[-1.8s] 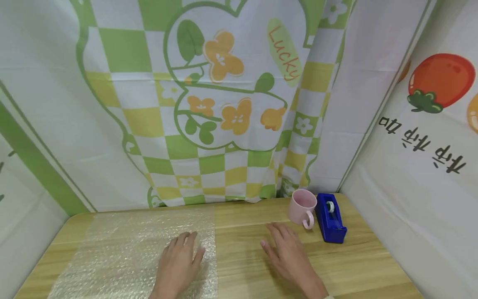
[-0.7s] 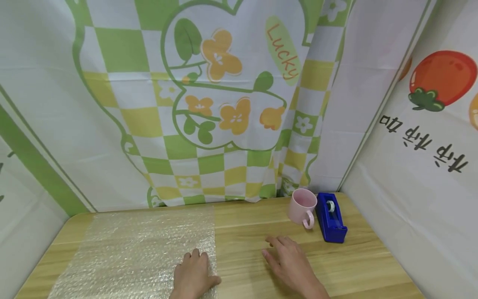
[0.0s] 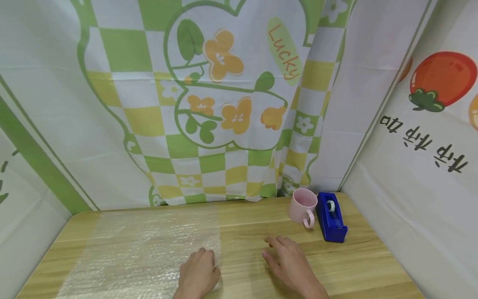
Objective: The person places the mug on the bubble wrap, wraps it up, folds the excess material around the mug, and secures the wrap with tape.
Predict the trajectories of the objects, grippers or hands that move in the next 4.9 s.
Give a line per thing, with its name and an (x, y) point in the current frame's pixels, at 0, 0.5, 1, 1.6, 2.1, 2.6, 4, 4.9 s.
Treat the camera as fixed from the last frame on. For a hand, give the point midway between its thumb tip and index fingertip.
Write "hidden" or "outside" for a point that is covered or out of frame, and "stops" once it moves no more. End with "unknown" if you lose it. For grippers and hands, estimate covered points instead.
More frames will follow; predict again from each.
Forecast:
clear bubble wrap sheet: (152, 252) (163, 253) (175, 253) (187, 253) (193, 254) (194, 254) (193, 253) (209, 252)
left hand: (209, 266) (221, 267) (232, 267) (244, 269) (252, 272) (245, 268) (199, 259) (206, 260)
right hand: (257, 244) (258, 246) (258, 247) (263, 252) (269, 255) (263, 259) (247, 260) (264, 256)

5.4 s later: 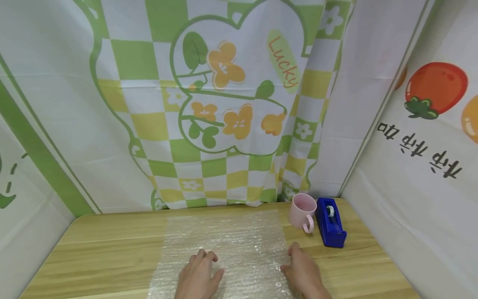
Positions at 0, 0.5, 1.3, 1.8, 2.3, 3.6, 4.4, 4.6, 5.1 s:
clear bubble wrap sheet: (225, 255) (234, 255) (238, 256) stops
left hand: (215, 263) (216, 264) (207, 267) (200, 274) (197, 279) stops
right hand: (277, 258) (286, 256) (286, 250) (270, 250) (280, 235) (298, 219) (299, 219) (300, 219) (302, 215)

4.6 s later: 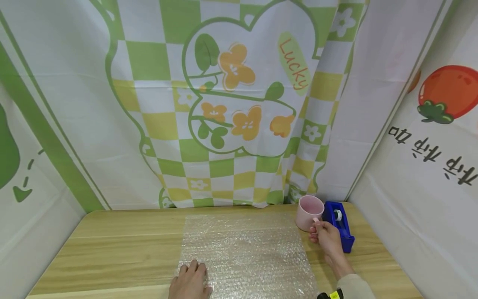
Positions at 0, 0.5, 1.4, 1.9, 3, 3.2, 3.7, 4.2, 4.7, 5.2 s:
pink mug: (310, 213) (312, 208) (285, 218) (272, 225) (252, 238) (250, 239) (246, 242) stops
right hand: (306, 221) (309, 218) (285, 232) (272, 239) (252, 252) (249, 254) (244, 257) (241, 259) (239, 260) (251, 262)

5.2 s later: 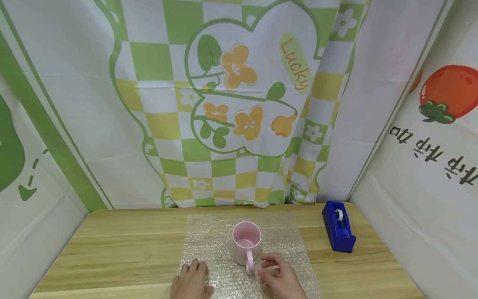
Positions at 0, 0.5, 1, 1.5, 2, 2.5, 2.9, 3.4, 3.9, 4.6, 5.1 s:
clear bubble wrap sheet: (246, 256) (246, 256) (246, 256) (246, 256) (246, 256) (246, 256) (245, 256) (246, 256) (244, 254) (231, 254) (226, 254)
right hand: (252, 261) (268, 265) (279, 272) (285, 282) (283, 286) (286, 287) (295, 279) (295, 264) (290, 249) (263, 228) (244, 225)

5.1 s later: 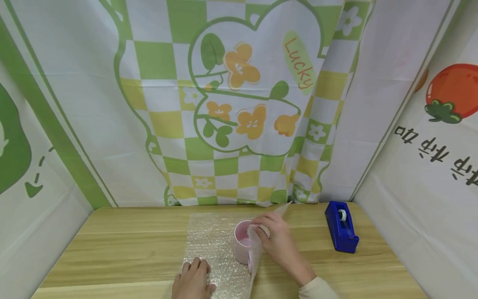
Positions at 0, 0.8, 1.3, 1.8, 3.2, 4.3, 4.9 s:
left hand: (207, 278) (207, 278) (207, 278) (207, 278) (208, 278) (193, 245) (187, 231)
right hand: (247, 224) (233, 228) (231, 228) (230, 227) (235, 223) stops

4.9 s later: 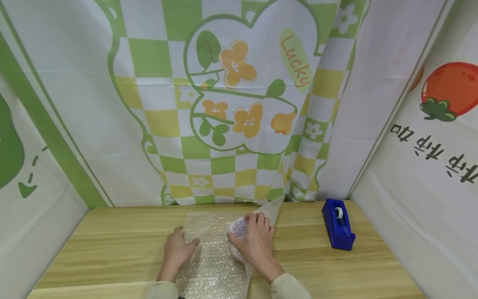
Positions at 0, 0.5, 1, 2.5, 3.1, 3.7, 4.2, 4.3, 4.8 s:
clear bubble wrap sheet: (225, 252) (224, 250) (225, 250) (231, 253) (235, 253) (241, 252) (244, 250) stops
left hand: (184, 230) (184, 226) (194, 225) (218, 233) (223, 234) (228, 243) (232, 244) (233, 242) (236, 228)
right hand: (231, 224) (230, 224) (231, 225) (230, 223) (236, 219) (247, 219) (254, 231) (254, 233) (254, 238)

